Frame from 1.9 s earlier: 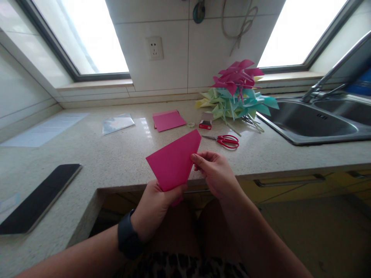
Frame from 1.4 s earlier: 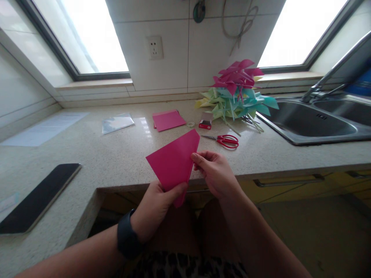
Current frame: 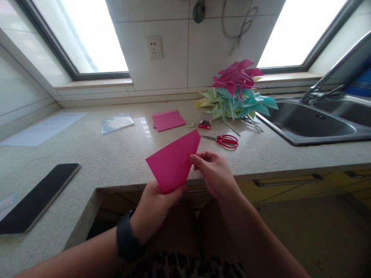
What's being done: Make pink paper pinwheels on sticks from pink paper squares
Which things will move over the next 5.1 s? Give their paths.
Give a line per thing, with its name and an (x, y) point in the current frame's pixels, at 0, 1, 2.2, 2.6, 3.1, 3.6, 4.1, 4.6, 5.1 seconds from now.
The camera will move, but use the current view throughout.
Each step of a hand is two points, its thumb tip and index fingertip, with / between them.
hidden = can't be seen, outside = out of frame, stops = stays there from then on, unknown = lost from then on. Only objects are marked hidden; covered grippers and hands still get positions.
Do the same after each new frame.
left hand: (188, 187)/(183, 190) (188, 184)/(185, 193) (188, 186)/(180, 194) (187, 185)/(182, 190) (185, 183)/(183, 190) (186, 184)/(184, 194) (189, 186)/(187, 198) (186, 181)/(184, 187) (184, 177)/(184, 183)
right hand: (188, 155)/(192, 159) (189, 152)/(195, 159) (188, 153)/(194, 159) (188, 154)/(191, 154) (187, 156)/(187, 160) (186, 155)/(188, 160) (185, 156)/(189, 162) (182, 157)/(190, 163) (182, 160)/(180, 165)

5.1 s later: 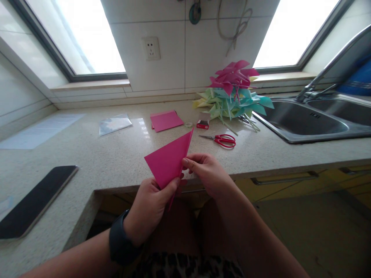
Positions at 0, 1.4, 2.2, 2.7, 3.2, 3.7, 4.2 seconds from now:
left hand: (183, 176)/(183, 183) (183, 174)/(181, 177) (181, 174)/(181, 178) (185, 177)/(186, 182) (183, 176)/(186, 188) (184, 176)/(181, 173) (182, 176)/(180, 181)

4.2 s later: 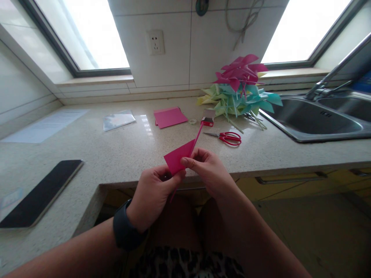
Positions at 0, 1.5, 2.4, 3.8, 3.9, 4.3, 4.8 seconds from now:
left hand: (187, 173)/(184, 178) (187, 172)/(189, 178) (189, 175)/(191, 174) (187, 173)/(191, 171) (188, 173)/(191, 171) (189, 173)/(192, 173) (188, 169)/(190, 170)

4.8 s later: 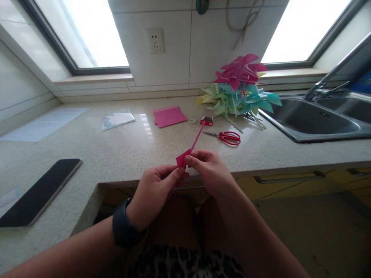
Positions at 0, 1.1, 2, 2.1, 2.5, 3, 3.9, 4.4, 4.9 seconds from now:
pink paper sheet rolled into a stick: (185, 159) (186, 159) (189, 160) (189, 161) (190, 161) (193, 166) (198, 190) (187, 174) (183, 171)
left hand: (188, 168)/(190, 170) (184, 174)/(186, 169) (188, 171)/(192, 175) (189, 170)/(192, 176) (188, 172)/(186, 176) (192, 175)/(190, 192) (197, 198)/(196, 201) (190, 180)/(188, 183) (188, 178)/(186, 180)
right hand: (182, 157)/(183, 159) (183, 157)/(188, 160) (186, 158)/(189, 161) (186, 158)/(189, 161) (186, 158)/(190, 159) (192, 164)/(192, 165) (201, 201)/(192, 188) (184, 176)/(185, 177) (179, 172)/(181, 177)

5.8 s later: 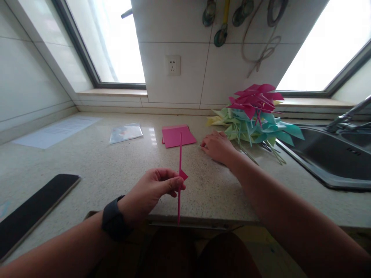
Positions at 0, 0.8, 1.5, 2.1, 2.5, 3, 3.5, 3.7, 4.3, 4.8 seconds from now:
pink paper sheet rolled into a stick: (180, 176) (169, 160) (173, 162) (171, 161) (171, 160) (169, 160) (171, 163) (172, 164) (171, 162) (169, 161)
small roll of clear tape: hidden (179, 157) (180, 163) (178, 161) (178, 160) (178, 162) (179, 166) stops
left hand: (186, 179)/(184, 186) (174, 163)/(175, 164) (176, 167)/(178, 170) (175, 166)/(176, 168) (174, 166)/(176, 167) (173, 162)/(175, 165) (174, 164)/(175, 168) (175, 164)/(176, 168) (174, 162)/(175, 165) (173, 160)/(173, 165)
right hand: (203, 148)/(203, 149) (185, 165)/(187, 160) (185, 168)/(175, 160) (182, 164)/(182, 156) (182, 163)/(182, 155) (184, 172)/(179, 165) (188, 173)/(180, 172) (188, 169)/(181, 172) (183, 178)/(181, 177) (187, 173)/(179, 176)

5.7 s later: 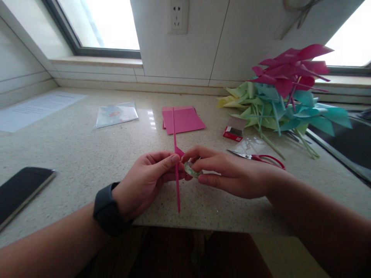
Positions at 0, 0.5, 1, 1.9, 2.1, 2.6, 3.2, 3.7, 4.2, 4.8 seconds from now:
small roll of clear tape: (192, 170) (192, 169) (193, 169) (193, 163) (194, 161) (199, 164) (204, 165) (200, 160) (202, 161) (209, 164)
right hand: (198, 182)/(192, 186) (195, 180)/(196, 185) (198, 177)/(192, 186) (192, 168)/(201, 182) (197, 165)/(200, 179) (207, 174)/(207, 181) (199, 171)/(214, 182) (205, 163)/(208, 178) (203, 164)/(208, 176) (198, 174)/(219, 180)

